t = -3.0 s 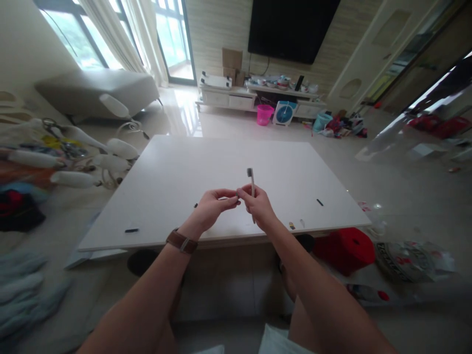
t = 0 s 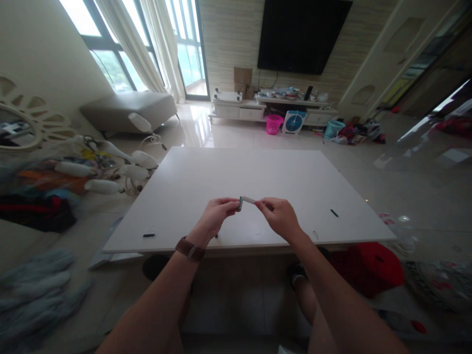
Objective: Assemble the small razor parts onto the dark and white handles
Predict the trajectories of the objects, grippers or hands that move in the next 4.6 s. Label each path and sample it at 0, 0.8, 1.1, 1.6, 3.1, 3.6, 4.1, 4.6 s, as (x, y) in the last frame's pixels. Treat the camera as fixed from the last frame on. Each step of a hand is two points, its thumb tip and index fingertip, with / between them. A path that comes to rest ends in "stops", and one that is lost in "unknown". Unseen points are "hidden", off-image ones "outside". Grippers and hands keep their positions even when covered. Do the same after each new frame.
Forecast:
white toothbrush with dark bristles: (257, 203) (257, 203) (257, 205) (252, 212) (254, 207) (257, 203) (255, 203) (252, 207)

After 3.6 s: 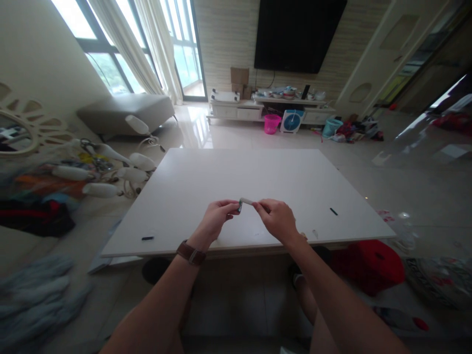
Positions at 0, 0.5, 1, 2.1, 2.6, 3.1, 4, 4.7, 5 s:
white toothbrush with dark bristles: (255, 204) (253, 204) (251, 208) (250, 209) (256, 210) (267, 203) (256, 207) (248, 217) (242, 214)
green razor cartridge: (240, 206) (239, 204) (237, 200) (236, 202) (241, 204) (245, 208) (234, 200) (220, 193) (213, 192)
left hand: (242, 204)/(240, 205) (239, 202)/(238, 202) (238, 200)/(236, 200) (238, 202)/(235, 202) (243, 205)/(241, 205) (246, 208)/(244, 208) (236, 200)/(235, 201) (220, 192)/(220, 192) (214, 191)/(214, 193)
right hand: (254, 204)/(256, 211) (253, 205)/(255, 214) (251, 207)/(252, 217) (248, 211)/(251, 221) (255, 210)/(259, 220) (266, 201)/(266, 210) (257, 209)/(255, 215) (253, 218)/(250, 217) (245, 216)/(244, 217)

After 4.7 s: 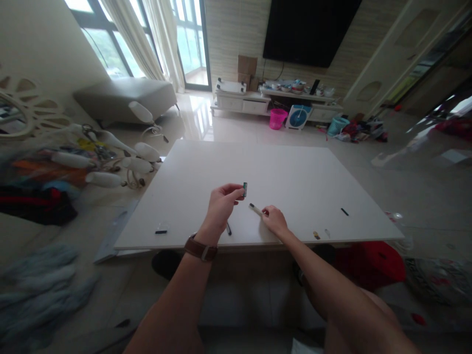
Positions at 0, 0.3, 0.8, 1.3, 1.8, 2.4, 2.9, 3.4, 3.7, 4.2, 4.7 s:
green razor cartridge: (245, 190) (230, 189) (240, 191) (284, 201) (303, 197) (312, 201) (311, 212) (310, 208) (314, 208) stops
left hand: (246, 189)/(244, 189) (240, 188)/(237, 189) (246, 193)/(244, 192) (267, 204)/(263, 202) (273, 202)/(270, 202) (273, 203)/(268, 203) (288, 214)/(281, 215) (285, 208)/(281, 207) stops
right hand: (265, 215)/(262, 214) (257, 213)/(256, 213) (255, 200)/(255, 197) (268, 207)/(260, 206) (273, 204)/(271, 202) (274, 205)/(270, 203) (285, 216)/(282, 212) (285, 208)/(285, 207) (281, 207)/(280, 207) (279, 209)/(277, 208) (279, 211)/(277, 209)

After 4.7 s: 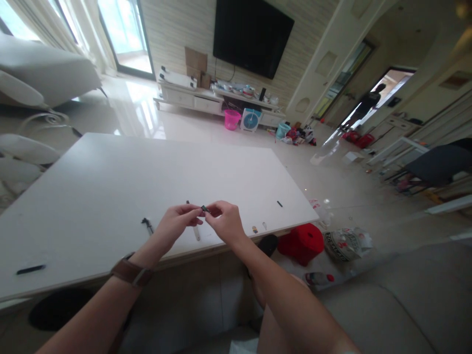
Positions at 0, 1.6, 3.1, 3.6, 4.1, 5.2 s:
white toothbrush with dark bristles: (195, 228) (195, 228) (195, 228) (195, 228) (190, 216) (206, 211)
green razor cartridge: (204, 209) (281, 204) (285, 208) stops
dark razor handle: (149, 227) (149, 227) (127, 206) (153, 188) (155, 191) (189, 201)
left hand: (206, 211)/(206, 212) (199, 217)/(202, 219) (131, 205)/(123, 197) (138, 200)/(143, 211) (139, 197)/(151, 197) (176, 211)/(184, 205)
right hand: (206, 213)/(203, 212) (278, 204)/(279, 203) (133, 228)/(140, 230) (170, 213)/(177, 220) (195, 223)/(192, 221) (205, 214)/(205, 214)

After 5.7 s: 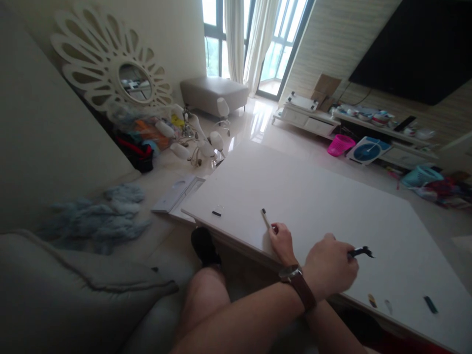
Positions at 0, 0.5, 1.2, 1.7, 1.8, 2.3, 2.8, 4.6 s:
white toothbrush with dark bristles: (268, 224) (258, 215) stops
dark razor handle: (358, 253) (345, 238) (327, 217) (283, 190) (282, 194) (312, 216) (314, 220) (315, 213)
black razor cartridge: (216, 213) (216, 213) (218, 214) (275, 225) (292, 228) (324, 237) (326, 240) (343, 234)
clear plastic cartridge cover: (218, 208) (218, 208) (218, 210) (277, 220) (293, 222) (326, 231) (326, 231) hidden
left hand: (356, 260)/(356, 261) (348, 248)/(345, 251) (332, 225)/(332, 230) (293, 200)/(288, 199) (291, 205)/(284, 204) (329, 229)/(318, 226) (331, 232)/(318, 227) (344, 224)/(324, 219)
right hand: (272, 228)/(271, 227) (257, 218)/(259, 217) (218, 215)/(217, 210) (268, 225)/(265, 220) (291, 231)/(289, 226) (327, 240)/(321, 234) (326, 240)/(322, 233) (274, 232)/(271, 230)

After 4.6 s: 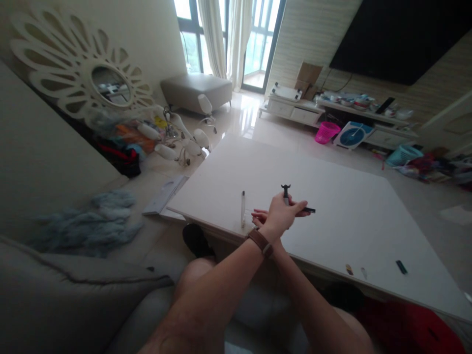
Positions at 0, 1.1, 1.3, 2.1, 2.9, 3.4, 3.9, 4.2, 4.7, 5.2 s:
dark razor handle: (285, 195) (266, 182) (264, 185) (289, 197) (291, 197) (295, 201) (294, 205) stops
black razor cartridge: (310, 210) (290, 194) (289, 199) (306, 210) (304, 201) (307, 201) (305, 201) (305, 202) (306, 201) (312, 203)
left hand: (310, 202)/(294, 200) (290, 193)/(272, 189) (288, 197)/(271, 191) (307, 212)/(294, 204) (298, 199)/(294, 204) (301, 197)/(300, 208) (307, 206)/(304, 213) stops
right hand: (254, 218)/(252, 217) (221, 206)/(223, 198) unknown

